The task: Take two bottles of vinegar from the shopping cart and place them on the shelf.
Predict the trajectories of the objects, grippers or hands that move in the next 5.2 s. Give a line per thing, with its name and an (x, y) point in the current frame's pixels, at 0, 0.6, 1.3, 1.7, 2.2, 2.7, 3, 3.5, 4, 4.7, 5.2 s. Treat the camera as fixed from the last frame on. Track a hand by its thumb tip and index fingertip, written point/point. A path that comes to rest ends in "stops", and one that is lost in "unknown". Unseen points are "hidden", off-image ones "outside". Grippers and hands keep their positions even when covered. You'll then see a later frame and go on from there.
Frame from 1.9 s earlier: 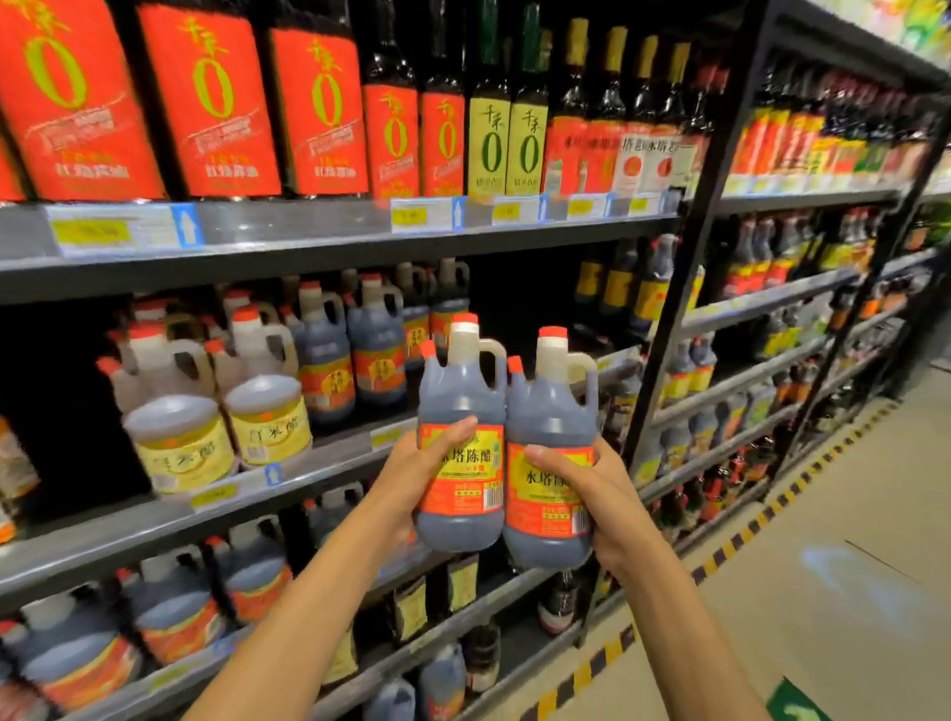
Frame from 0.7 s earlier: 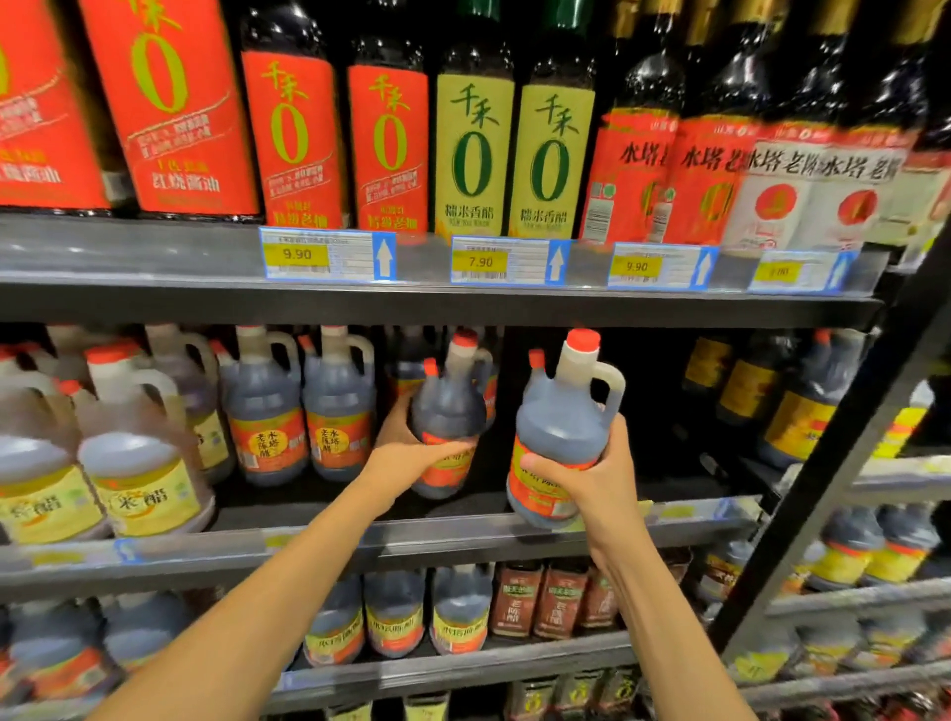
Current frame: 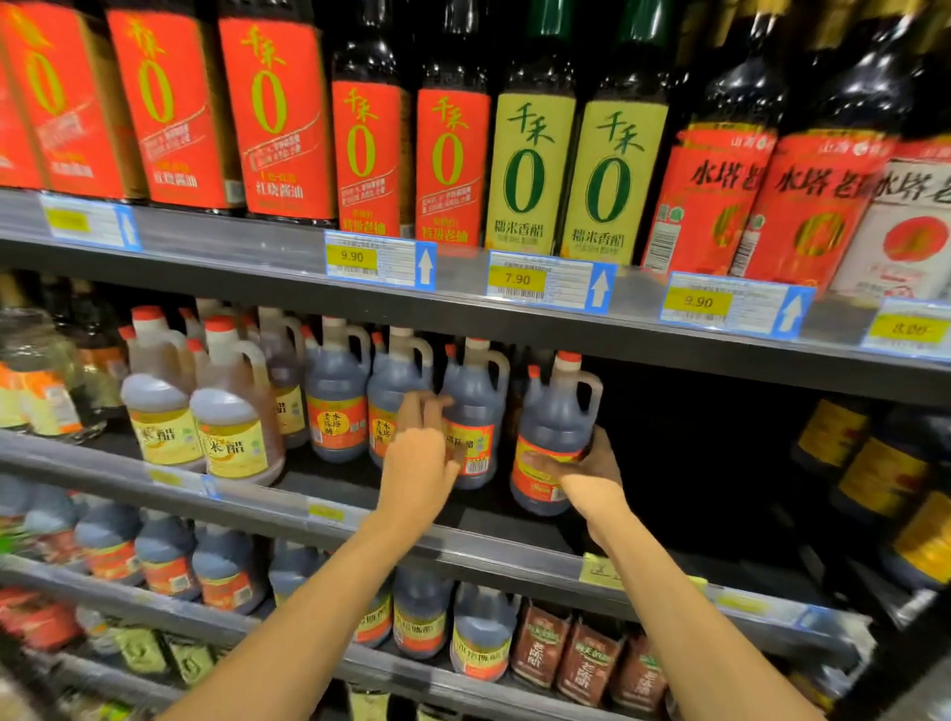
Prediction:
dark vinegar jug with red cap and orange-yellow label: (471, 421) (472, 404) (458, 404) (458, 404) (458, 404) hidden hidden hidden hidden hidden hidden
dark vinegar jug with red cap and orange-yellow label: (553, 442) (521, 428) (520, 424) (520, 424) hidden hidden hidden hidden hidden hidden hidden
left hand: (459, 457)/(448, 408) (481, 481)/(488, 442) (434, 492)/(419, 459) (272, 524)/(258, 455) outside unknown
right hand: (525, 458)/(568, 433) (505, 458)/(552, 433) (516, 507)/(577, 456) (395, 523)/(452, 424) outside outside outside outside outside outside outside

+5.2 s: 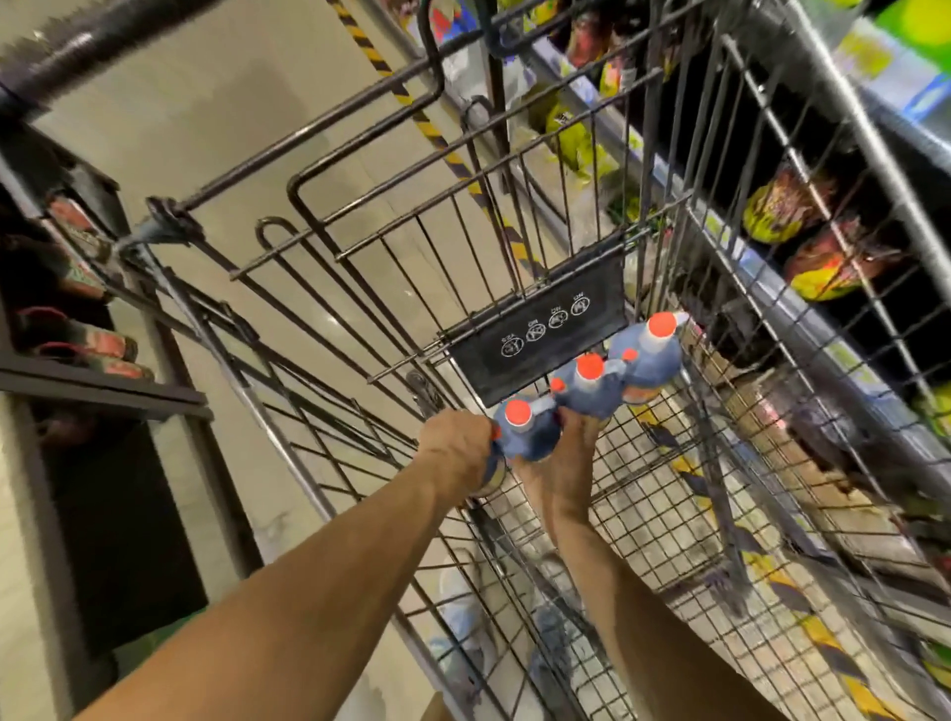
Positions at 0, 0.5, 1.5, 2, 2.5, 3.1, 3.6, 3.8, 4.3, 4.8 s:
dark vinegar jug with red cap and orange-yellow label: (475, 461) (460, 465) (567, 487) (572, 500) (606, 507) (742, 541) hidden hidden hidden hidden
dark vinegar jug with red cap and orange-yellow label: (526, 430) (520, 448) (644, 500) (659, 514) (707, 533) outside hidden hidden hidden hidden
left hand: (478, 450)/(474, 445) (474, 461)/(462, 450) (581, 514)/(584, 466) (582, 560)/(576, 493) (629, 548)/(622, 524) (867, 677)/(792, 532) unknown
right hand: (510, 452)/(548, 414) (502, 479)/(539, 435) (620, 550)/(663, 479) (623, 545)/(652, 505) (675, 560)/(684, 531) outside unknown

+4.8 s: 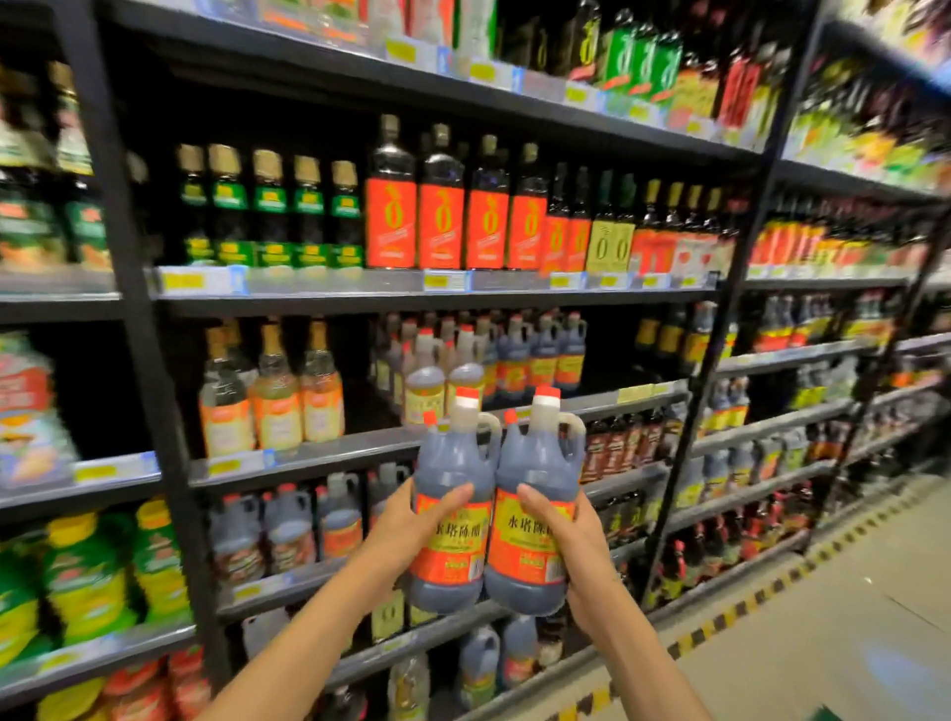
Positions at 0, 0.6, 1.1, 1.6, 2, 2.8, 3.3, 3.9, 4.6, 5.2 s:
dark vinegar jug with red cap and orange-yellow label: (452, 513) (523, 400) (562, 361) (566, 353) (571, 358) (578, 360) stops
dark vinegar jug with red cap and orange-yellow label: (533, 513) (577, 402) (607, 364) (610, 350) (605, 349) (605, 351) (607, 356) stops
left hand: (469, 493)/(461, 472) (534, 392)/(525, 382) (576, 363)/(553, 352) (575, 358)/(541, 351) (581, 366)/(547, 354) (579, 366)/(555, 372) (582, 367)/(559, 376) (581, 381)/(559, 377) (581, 388)/(540, 371) (492, 473)/(437, 444)
right hand: (519, 496)/(531, 469) (571, 399)/(579, 386) (600, 361)/(601, 356) (597, 358)/(602, 347) (597, 353)/(599, 345) (596, 355)/(586, 349) (598, 369)/(589, 360) (595, 369)/(602, 354) (600, 384)/(619, 363) (523, 440)/(504, 380)

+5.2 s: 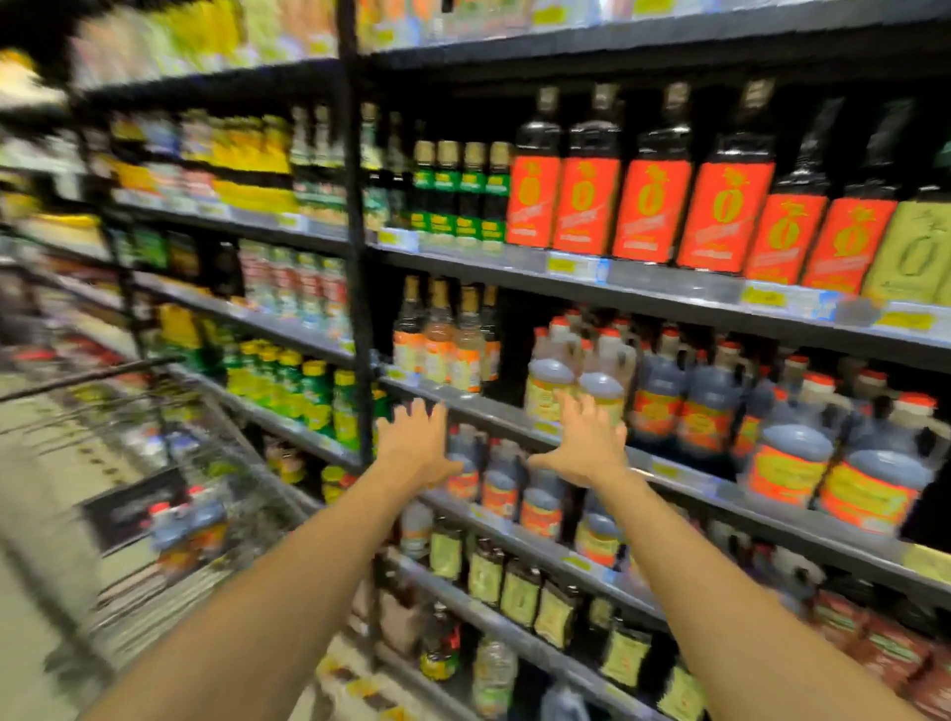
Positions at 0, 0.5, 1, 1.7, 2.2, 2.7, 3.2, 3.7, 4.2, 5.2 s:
dark vinegar jug with red cap and orange label: (171, 538) (171, 538) (171, 538) (171, 538) (167, 539) (170, 546) (162, 558) (150, 481) (169, 367) (531, 398)
dark vinegar jug with red cap and orange label: (207, 522) (207, 522) (207, 522) (207, 522) (207, 522) (206, 515) (203, 531) (195, 462) (205, 364) (586, 415)
left hand: (467, 463)/(438, 407) (164, 490)/(114, 441) (145, 474)/(98, 447) (139, 530)/(109, 515) (180, 535)/(157, 530) (189, 538)/(164, 534) (185, 549)/(156, 550) (161, 460)/(152, 463) (162, 350)/(176, 351) (537, 387)/(541, 375)
right hand: (525, 456)/(562, 388) (246, 478)/(268, 400) (216, 469)/(225, 414) (187, 508)/(203, 475) (202, 539)/(234, 515) (191, 536)/(212, 516) (194, 547)/(207, 531) (179, 469)/(197, 460) (185, 361)/(207, 356) (564, 397)/(605, 397)

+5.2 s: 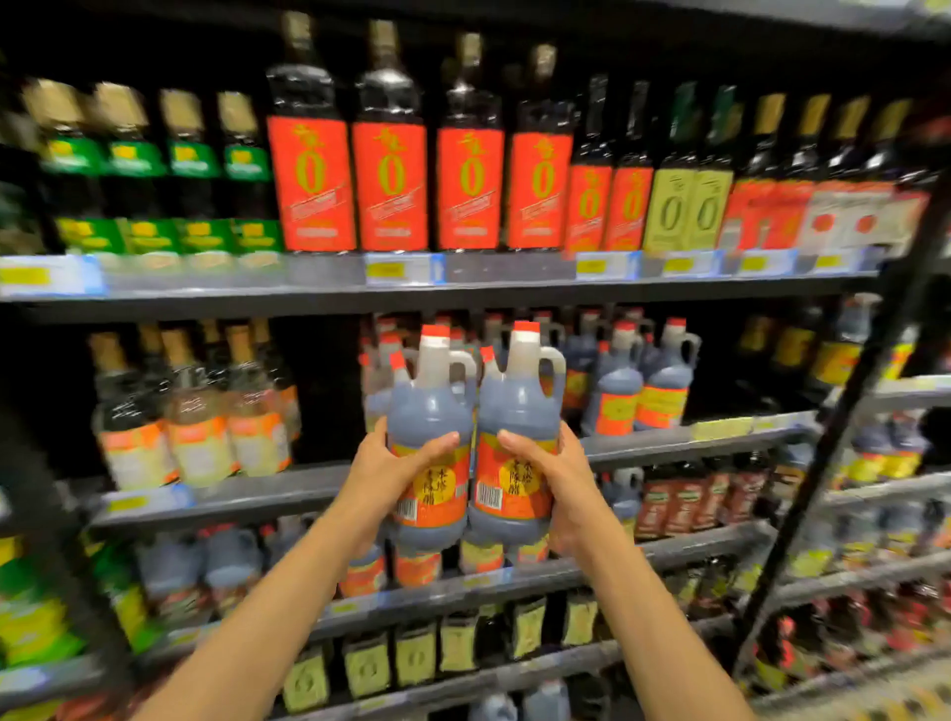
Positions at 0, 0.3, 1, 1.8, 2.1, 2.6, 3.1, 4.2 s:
dark vinegar jug with red cap and orange label: (429, 450) (509, 401) (531, 381) (521, 388) stops
dark vinegar jug with red cap and orange label: (516, 444) (603, 406) (606, 384) (587, 378) (575, 384) (569, 379) (564, 388) (565, 388)
left hand: (460, 441)/(429, 416) (542, 392)/(501, 375) (560, 392)/(514, 371) (542, 396)/(507, 400) (540, 394)/(487, 377) (536, 394)/(489, 371) (531, 401)/(506, 376) (535, 410)/(521, 381)
right hand: (496, 438)/(513, 413) (586, 397)/(605, 379) (587, 386)/(613, 367) (569, 389)/(594, 358) (558, 392)/(580, 365) (554, 379)/(576, 364) (550, 402)/(574, 375) (560, 418)/(597, 378)

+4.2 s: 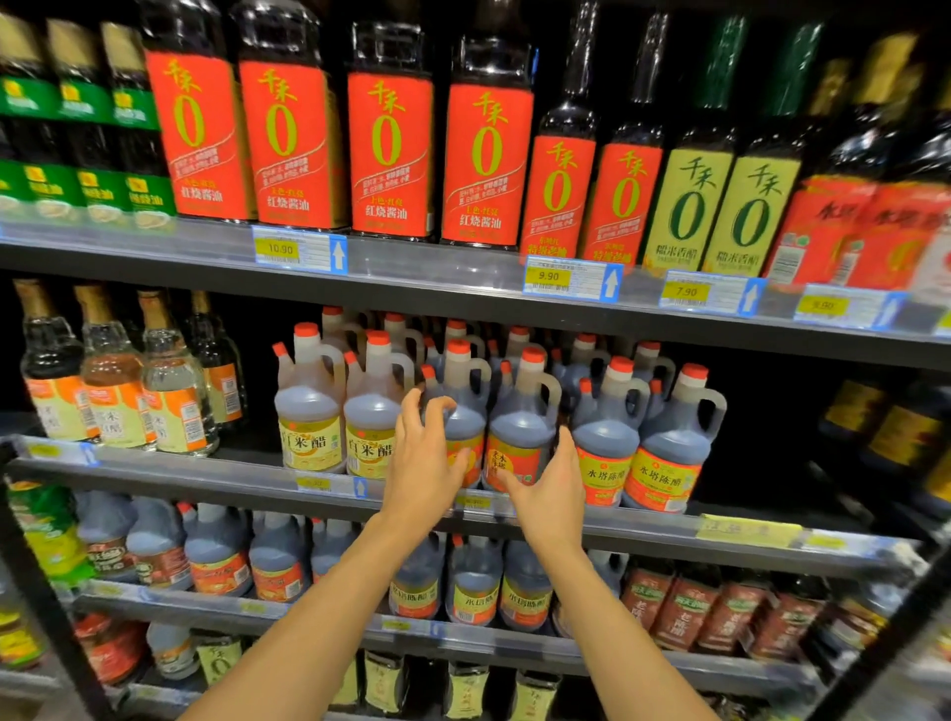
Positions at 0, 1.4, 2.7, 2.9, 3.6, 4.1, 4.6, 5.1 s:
dark vinegar jug with red cap and orange-yellow label: (605, 439) (605, 439) (605, 439) (605, 439) (598, 441) (589, 445) (585, 438) (585, 438)
dark vinegar jug with red cap and orange-yellow label: (670, 444) (670, 444) (670, 444) (670, 444) (661, 446) (653, 447) stops
left hand: (464, 449)/(453, 409) (469, 388)/(445, 344) (515, 404)/(529, 372) (594, 415)/(600, 356) (611, 402)/(592, 372) (606, 404)/(600, 354) (585, 413)/(580, 353) (476, 463)/(458, 376)
right hand: (497, 467)/(566, 425) (537, 404)/(557, 361) (660, 418)/(672, 356) (676, 447)/(721, 370) (656, 461)/(676, 389) (661, 462)/(669, 386) (670, 428)/(689, 348) (633, 494)/(657, 373)

